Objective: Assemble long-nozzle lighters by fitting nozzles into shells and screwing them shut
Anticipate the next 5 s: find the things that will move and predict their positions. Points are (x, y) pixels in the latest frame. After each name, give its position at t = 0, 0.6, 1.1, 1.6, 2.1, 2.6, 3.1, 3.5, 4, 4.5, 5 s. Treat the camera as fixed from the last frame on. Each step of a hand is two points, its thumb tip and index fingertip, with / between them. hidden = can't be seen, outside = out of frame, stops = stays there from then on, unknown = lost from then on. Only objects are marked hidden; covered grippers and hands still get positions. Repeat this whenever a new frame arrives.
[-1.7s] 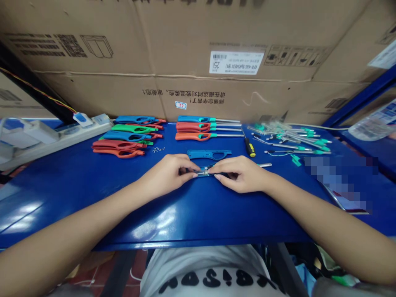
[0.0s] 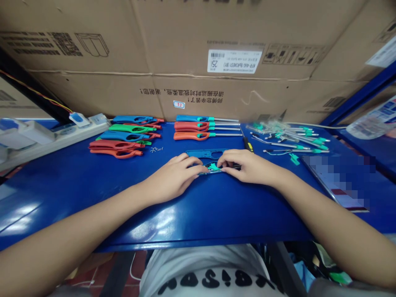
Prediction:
blue lighter shell cover: (206, 153) (207, 154) (208, 155) (208, 165) (208, 166) (206, 164) (207, 164) (210, 167) (208, 165) (207, 172) (209, 165)
left hand: (199, 175)/(210, 173) (195, 175)/(213, 173) (195, 164)/(204, 152) (197, 172)/(204, 161) (197, 173)/(202, 164) (195, 171)/(202, 162) (198, 170)/(199, 166) (199, 175)/(201, 161) (197, 164)/(201, 160) (203, 180)/(202, 174) (199, 173)/(197, 166)
right hand: (222, 168)/(219, 170) (225, 159)/(225, 158) (223, 150)/(224, 150) (218, 171)/(215, 160) (216, 173)/(212, 162) (217, 169)/(212, 162) (218, 167)/(217, 166) (225, 157)/(229, 164) (220, 178)/(214, 163) (215, 177)/(210, 174) (223, 169)/(218, 168)

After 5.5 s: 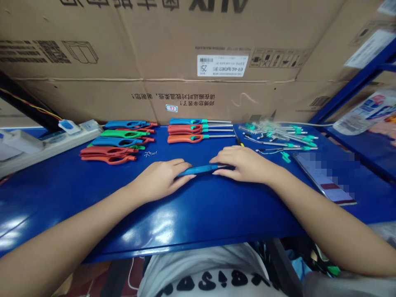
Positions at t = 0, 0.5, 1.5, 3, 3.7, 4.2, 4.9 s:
blue lighter body with long metal nozzle: (204, 170) (200, 163) (202, 174) (203, 184) (211, 181) stops
blue lighter shell cover: (202, 168) (197, 163) (199, 173) (200, 184) (209, 181) stops
black and yellow screwdriver: (240, 143) (240, 143) (240, 143) (177, 151) (221, 135) (222, 141) (217, 144)
small silver screw: hidden hidden hidden hidden (193, 159) (190, 170) (192, 177)
left hand: (193, 177)/(193, 172) (189, 171)/(187, 169) (195, 181)/(193, 179) (194, 195)/(195, 186) (196, 191)/(201, 178) (193, 173)/(194, 175) (197, 181)/(197, 182)
right hand: (215, 174)/(211, 166) (221, 161)/(219, 160) (214, 176)/(216, 177) (182, 154)/(182, 145) (235, 118)/(229, 129) (234, 120)/(226, 132) (223, 131)/(219, 123)

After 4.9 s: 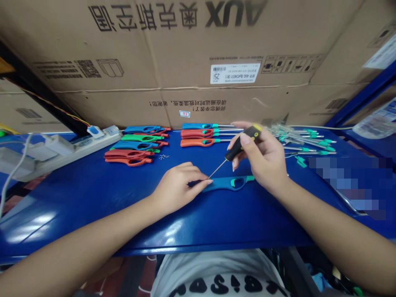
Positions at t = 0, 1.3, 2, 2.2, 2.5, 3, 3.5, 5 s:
black and yellow screwdriver: (239, 146) (226, 152) (225, 151) (226, 151) (225, 151) (227, 150) (228, 150) (223, 159)
small silver screw: (209, 178) (212, 189) (214, 188) (214, 188) (214, 188) (214, 188) (213, 188) hidden
left hand: (212, 183)/(211, 184) (219, 201)/(220, 184) (218, 201)/(220, 184) (218, 202)/(221, 185) (218, 201)/(221, 184) (218, 201)/(212, 188) stops
right hand: (241, 134)/(235, 127) (220, 163)/(226, 132) (220, 162)/(227, 132) (220, 161)/(227, 131) (219, 162)/(225, 132) (221, 160)/(229, 130) (222, 161)/(230, 129) (215, 178)/(220, 138)

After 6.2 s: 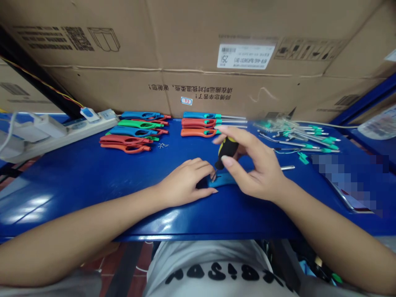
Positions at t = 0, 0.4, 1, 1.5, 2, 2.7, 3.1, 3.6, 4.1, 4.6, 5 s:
black and yellow screwdriver: (226, 152) (225, 148) (230, 150) (229, 153) (229, 152) (229, 150) (227, 151) (234, 151) (226, 150) (228, 154) (224, 154)
right hand: (223, 163)/(218, 129) (229, 159)/(222, 119) (223, 163)/(218, 128) (234, 154)/(219, 131) (231, 156)/(218, 130) (235, 149)/(220, 125) (237, 151)/(218, 124) (228, 157)/(221, 134) (236, 146)/(218, 126) (232, 155)/(217, 137) (234, 152)/(211, 136)

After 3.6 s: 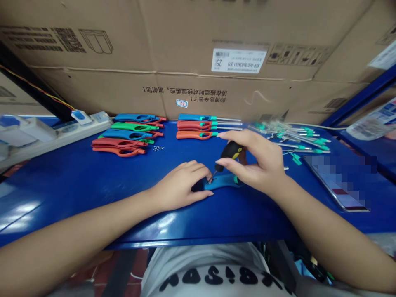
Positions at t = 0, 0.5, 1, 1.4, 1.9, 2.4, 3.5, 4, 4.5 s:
black and yellow screwdriver: (228, 154) (220, 153) (222, 158) (217, 157) (223, 163) (223, 155) (221, 152) (227, 158) (220, 157)
right hand: (222, 160)/(214, 137) (230, 149)/(211, 130) (225, 158)/(210, 140) (228, 155)/(204, 139) (218, 172)/(209, 154) (232, 153)/(212, 130) (231, 151)/(211, 129) (220, 163)/(212, 146) (231, 157)/(208, 135)

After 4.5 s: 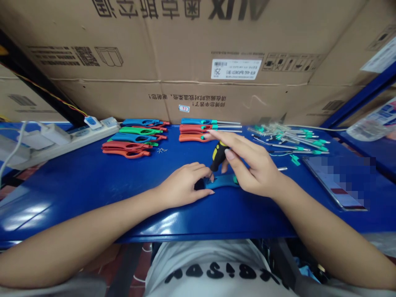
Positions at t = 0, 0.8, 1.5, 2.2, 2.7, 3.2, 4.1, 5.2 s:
blue lighter body with long metal nozzle: (223, 181) (224, 181) (224, 181) (223, 182) (222, 182) (223, 183) (222, 182) (212, 171)
blue lighter shell cover: (222, 181) (222, 181) (222, 180) (222, 182) (221, 181) (221, 182) (220, 181) (210, 171)
black and yellow screwdriver: (218, 156) (218, 158) (218, 159) (215, 162) (217, 164) (216, 165) (215, 162) (272, 123)
left hand: (214, 192)/(212, 183) (214, 192)/(214, 182) (214, 192)/(214, 182) (213, 192)/(214, 180) (213, 190)/(213, 182) (213, 190)/(215, 182) (214, 188)/(214, 181) (199, 176)/(202, 170)
right hand: (228, 156)/(207, 137) (221, 157)/(207, 144) (223, 157)/(206, 143) (227, 160)/(202, 147) (216, 164)/(208, 156) (216, 162)/(205, 161) (219, 161)/(201, 154) (265, 122)/(264, 122)

